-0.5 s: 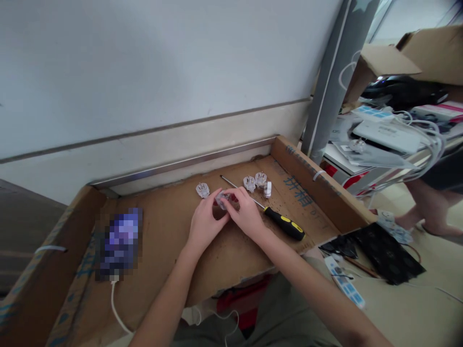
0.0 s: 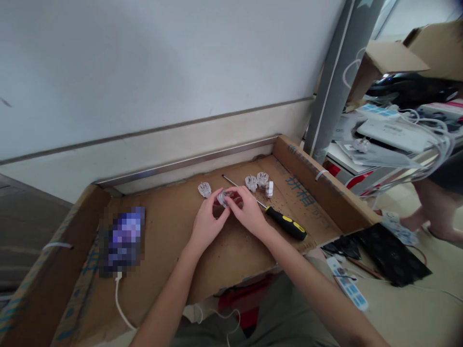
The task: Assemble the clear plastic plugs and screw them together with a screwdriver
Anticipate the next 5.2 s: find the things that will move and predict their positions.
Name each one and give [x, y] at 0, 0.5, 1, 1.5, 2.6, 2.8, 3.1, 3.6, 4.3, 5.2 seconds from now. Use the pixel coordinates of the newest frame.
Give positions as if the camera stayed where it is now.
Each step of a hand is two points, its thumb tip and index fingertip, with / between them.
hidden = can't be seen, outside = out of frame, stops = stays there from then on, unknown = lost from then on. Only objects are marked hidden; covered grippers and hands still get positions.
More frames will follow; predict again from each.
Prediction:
left hand: [227, 207]/[223, 190] [219, 199]/[220, 193] [216, 199]/[216, 192] [217, 198]/[217, 191] [218, 199]/[219, 190] [225, 203]/[221, 188] [226, 204]/[222, 190] [229, 210]/[222, 189] [227, 209]/[219, 191] [218, 198]/[218, 192]

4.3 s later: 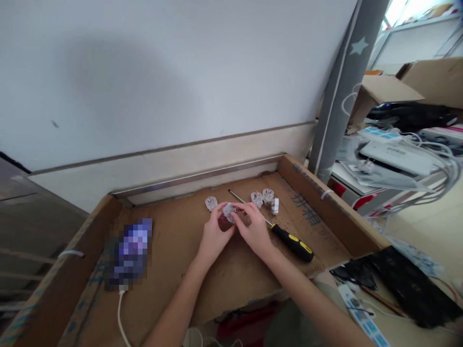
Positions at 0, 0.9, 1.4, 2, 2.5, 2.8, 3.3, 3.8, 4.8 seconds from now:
clear plastic plug with white insert: [229, 212] [230, 209] [230, 213] [212, 203] [206, 204] [202, 205] [203, 206] [243, 233] [251, 239]
black and yellow screwdriver: [282, 234] [282, 234] [282, 234] [282, 234] [326, 244] [356, 259] [303, 250] [417, 273] [398, 264]
left hand: [236, 224]/[228, 205] [227, 212]/[227, 206] [227, 213]/[230, 210] [210, 207]/[207, 199] [210, 207]/[204, 199] [208, 206]/[200, 198] [208, 205]/[202, 199] [246, 231]/[244, 223] [246, 228]/[247, 227]
right hand: [236, 215]/[232, 205] [234, 211]/[231, 205] [235, 211]/[233, 207] [257, 227]/[255, 211] [319, 251]/[327, 230] [386, 237]/[377, 251] [313, 231]/[315, 241] outside outside

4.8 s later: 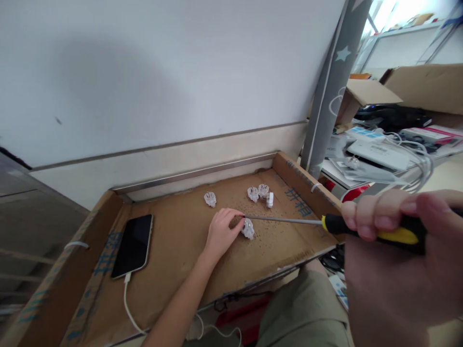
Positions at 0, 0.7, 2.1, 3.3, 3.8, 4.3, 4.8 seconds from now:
black and yellow screwdriver: [358, 227] [357, 227] [342, 195] [337, 203] [332, 203] [311, 189] [295, 173]
right hand: [413, 201]/[413, 223] [414, 202]/[413, 224] [348, 155]/[359, 176] [332, 172]/[342, 186] [326, 176]/[336, 183] [302, 153]/[309, 172] [325, 126]/[301, 142]

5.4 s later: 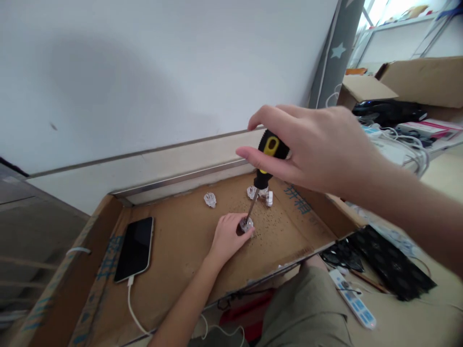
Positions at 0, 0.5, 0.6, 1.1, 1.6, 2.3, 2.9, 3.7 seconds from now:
black and yellow screwdriver: [265, 167] [266, 163] [266, 162] [268, 167] [268, 169] [251, 162] stops
left hand: [252, 229]/[248, 215] [249, 224]/[250, 221] [250, 225]/[250, 220] [250, 225]/[250, 220] [256, 233]/[251, 218] [250, 225]/[251, 219] [249, 224]/[251, 219] [256, 239]/[252, 218]

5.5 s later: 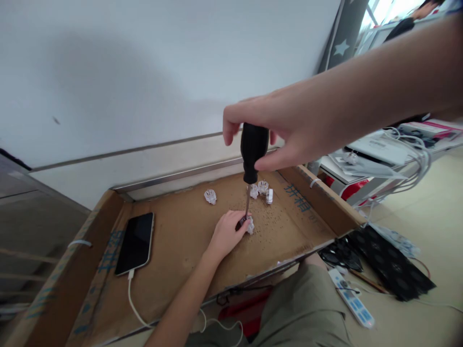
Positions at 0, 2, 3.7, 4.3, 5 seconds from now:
clear plastic plug with white insert: [249, 225] [248, 223] [227, 195] stops
black and yellow screwdriver: hidden [356, 136] [360, 169] [344, 191] [297, 199]
clear plastic plug with white insert: [254, 192] [254, 192] [256, 188] [247, 219] [244, 228]
left hand: [248, 221]/[251, 216] [247, 219]/[250, 214] [258, 188]/[260, 182] [253, 221]/[255, 212] [250, 227]/[250, 213]

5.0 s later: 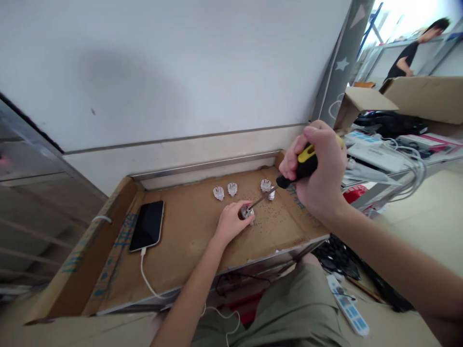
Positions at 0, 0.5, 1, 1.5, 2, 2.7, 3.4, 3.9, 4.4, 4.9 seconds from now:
black and yellow screwdriver: [295, 173] [292, 170] [274, 147] [265, 153] [260, 158] [260, 154] [254, 150] [265, 149] stops
right hand: [300, 130]/[306, 150] [303, 121]/[299, 148] [259, 129]/[266, 121] [253, 143]/[255, 136] [242, 121]/[251, 128] [241, 151]/[242, 141] [247, 150]/[235, 140] [250, 138]/[253, 137] [274, 153]/[251, 145] [265, 154]/[246, 140]

